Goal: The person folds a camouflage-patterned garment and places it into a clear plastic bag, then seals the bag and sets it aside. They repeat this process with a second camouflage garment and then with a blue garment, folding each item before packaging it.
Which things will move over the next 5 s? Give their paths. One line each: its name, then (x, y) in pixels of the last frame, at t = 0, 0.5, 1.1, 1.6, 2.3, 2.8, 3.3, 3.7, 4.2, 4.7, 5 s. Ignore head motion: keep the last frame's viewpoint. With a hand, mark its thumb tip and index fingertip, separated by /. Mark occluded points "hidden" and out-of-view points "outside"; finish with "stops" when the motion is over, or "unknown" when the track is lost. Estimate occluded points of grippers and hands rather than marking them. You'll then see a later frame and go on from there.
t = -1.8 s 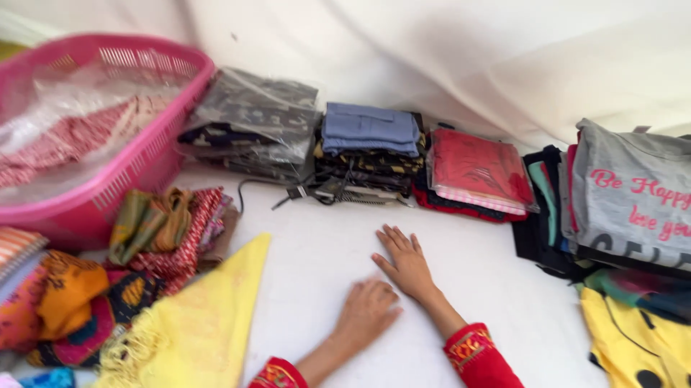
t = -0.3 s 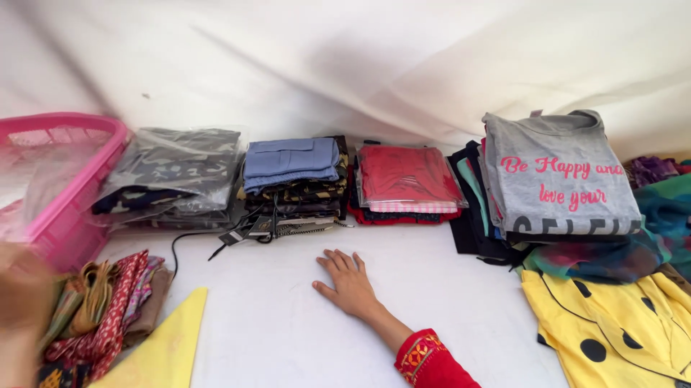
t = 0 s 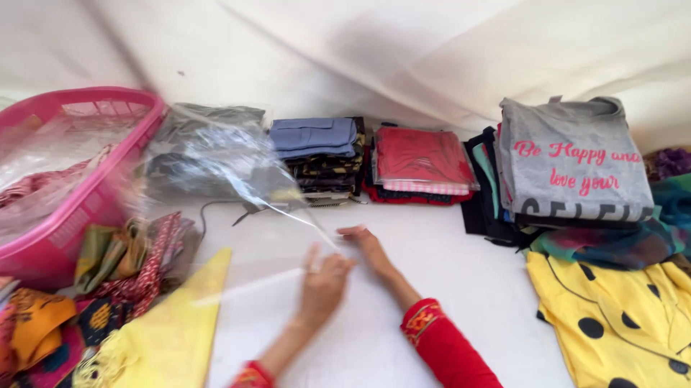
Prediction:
clear plastic bag: (232, 205) (358, 296) (331, 285) (307, 274) (293, 273) (312, 279) (313, 291) stops
left hand: (343, 269)/(344, 263) outside/(458, 381) (287, 288)/(282, 256) (367, 295)/(365, 279) (341, 280)/(342, 270) (363, 293)/(359, 286) (381, 297)/(377, 277) (405, 334)/(398, 288) (397, 322)/(397, 295) stops
right hand: (356, 233)/(340, 231) (402, 298)/(397, 262) (380, 298)/(388, 263) (380, 293)/(387, 278) (417, 267)/(402, 246) (410, 267)/(408, 246) (398, 287)/(397, 276) (380, 200)/(387, 184) (299, 165)/(295, 139) (313, 136)/(303, 126) (309, 147)/(301, 132)

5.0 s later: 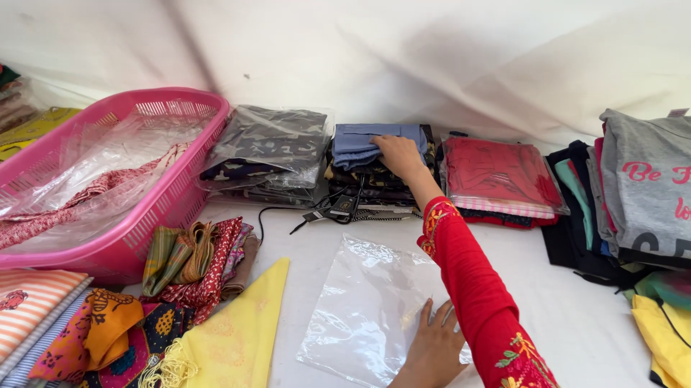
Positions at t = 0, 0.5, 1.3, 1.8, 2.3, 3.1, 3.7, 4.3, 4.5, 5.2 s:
clear plastic bag: (378, 310) (386, 313) (373, 311) (376, 325) (368, 327) (368, 343) (380, 346) (381, 332) (382, 330) (389, 322)
folded blue garment: (376, 143) (377, 101) (531, 329) (542, 333) (556, 357) (543, 348) (567, 386) (562, 356) (566, 350) (552, 369)
left hand: (474, 356)/(470, 319) (487, 365)/(476, 323) (472, 359)/(459, 312) (464, 365)/(466, 330) (463, 359)/(463, 336) outside (511, 361)/(499, 354) (472, 341)/(457, 305) (476, 351)/(475, 321) (465, 317)/(474, 303)
right hand: (381, 155)/(375, 139) (411, 102)/(404, 86) (575, 341)/(575, 314) (613, 332)/(616, 316) (570, 350)/(572, 320) (515, 314)/(530, 298) (522, 386)/(536, 311) (551, 355)/(552, 332) (565, 358)/(568, 341) (533, 365)/(538, 354)

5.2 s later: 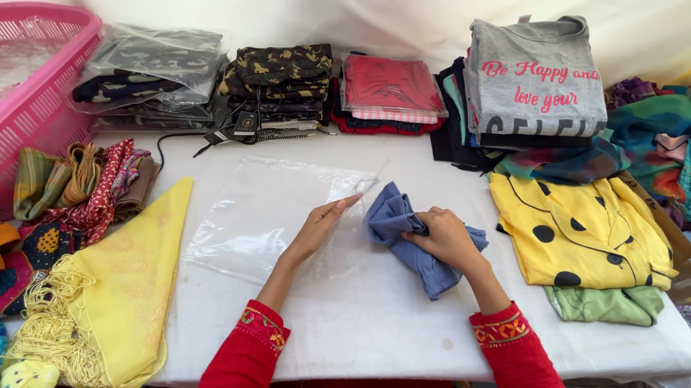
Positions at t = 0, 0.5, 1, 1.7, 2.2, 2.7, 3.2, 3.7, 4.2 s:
clear plastic bag: (283, 221) (287, 221) (283, 214) (273, 219) (284, 196) (298, 173) (297, 226) (318, 235) (315, 226)
folded blue garment: (419, 237) (411, 222) (474, 240) (397, 246) (393, 251) (447, 216) (447, 212) (441, 217) (431, 216)
left hand: (347, 205)/(360, 198) (355, 207)/(366, 200) (359, 210)/(362, 185) (337, 179)/(332, 155) (334, 154)/(320, 143) (331, 196)/(315, 205) (349, 222)/(338, 203) (380, 266)/(368, 223) (356, 222)/(356, 205)
right hand: (404, 237)/(409, 229) (411, 222)/(416, 211) (449, 224)/(436, 206) (391, 232)/(387, 225) (387, 243)/(383, 234) (442, 198)/(435, 192) (448, 193)/(445, 188) (442, 204)/(441, 196) (430, 208)/(430, 199)

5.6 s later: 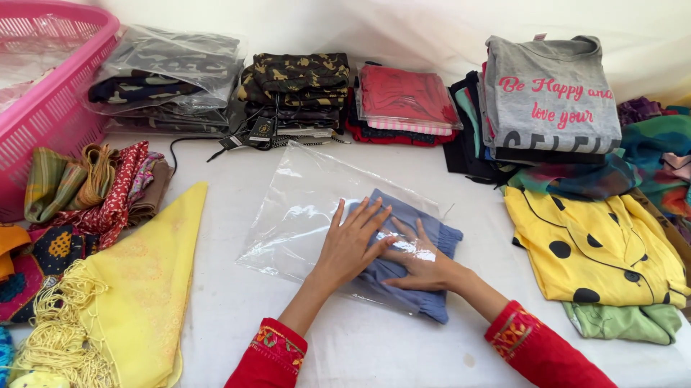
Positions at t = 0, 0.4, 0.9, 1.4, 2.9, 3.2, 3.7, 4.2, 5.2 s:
clear plastic bag: (340, 228) (343, 231) (342, 232) (339, 234) (367, 205) (376, 189) (385, 183) (377, 195) (371, 201)
folded blue garment: (402, 253) (335, 228) (310, 223) (310, 219) (361, 186) (371, 178) (381, 180) (375, 191) (371, 199)
left hand: (393, 241)/(387, 206) (398, 249)/(390, 207) (398, 254)/(389, 208) (397, 282)/(391, 232) (324, 236)/(292, 183) (325, 216)/(293, 160) (319, 200)/(301, 157) (326, 245)/(327, 213) (361, 249)/(354, 208)
right hand: (384, 283)/(371, 250) (327, 251)/(309, 226) (345, 250)/(330, 214) (403, 189)/(394, 172) (436, 217)/(436, 217) (448, 196)/(449, 193) (455, 192)/(461, 188) (444, 232)/(440, 222) (401, 242)/(407, 199)

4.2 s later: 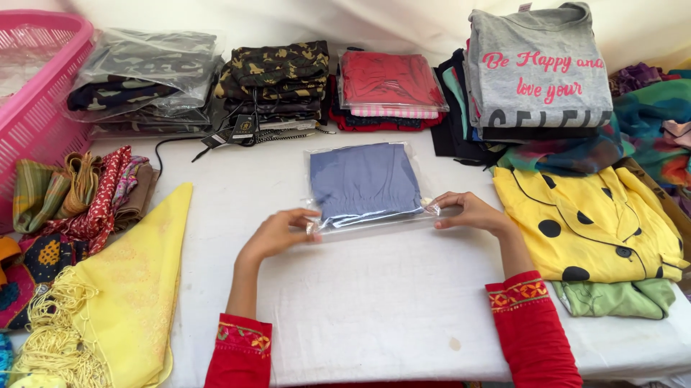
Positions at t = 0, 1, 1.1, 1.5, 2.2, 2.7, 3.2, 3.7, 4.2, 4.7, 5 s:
clear plastic bag: (367, 189) (361, 195) (362, 198) (365, 200) (367, 199) (370, 198) (375, 191) (377, 195) (386, 192) (386, 189) (383, 183)
folded blue garment: (365, 184) (361, 193) (362, 197) (365, 196) (366, 197) (370, 194) (375, 189) (377, 193) (386, 190) (386, 187) (383, 182)
left hand: (317, 241)/(317, 209) (352, 244)/(345, 203) (348, 242)/(340, 206) (315, 216)/(294, 190) (318, 217)/(297, 186) (327, 218)/(298, 184) (335, 219)/(313, 178) (351, 226)/(344, 200) (349, 223)/(327, 189) (330, 208)/(310, 193) (326, 208)/(317, 198)
right hand: (437, 223)/(433, 212) (393, 234)/(399, 191) (398, 233)/(404, 193) (415, 203)/(435, 183) (416, 205)/(435, 184) (421, 198)/(432, 175) (422, 197)/(423, 181) (421, 197)/(426, 182) (428, 199)/(438, 177) (431, 194)/(441, 171) (432, 190)/(443, 166)

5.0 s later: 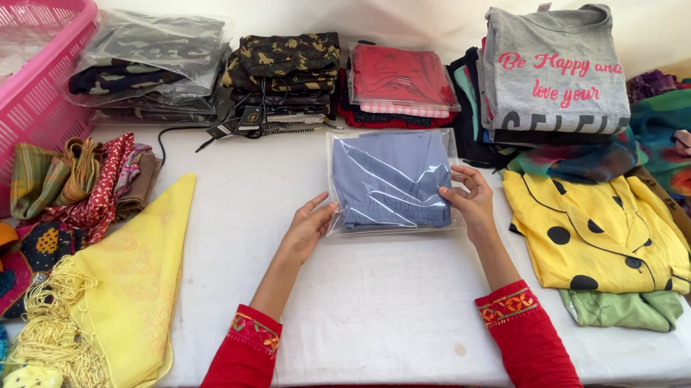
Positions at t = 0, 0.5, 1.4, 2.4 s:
clear plastic bag: (391, 181) (374, 191) (360, 192) (372, 189)
folded blue garment: (391, 180) (373, 189) (360, 191) (372, 189)
left hand: (333, 205)/(323, 194) (324, 212)/(303, 186) (306, 205)/(292, 180) (313, 206)/(291, 184)
right hand: (441, 190)/(453, 167) (421, 202)/(432, 175) (409, 214)/(414, 179) (416, 205)/(420, 182)

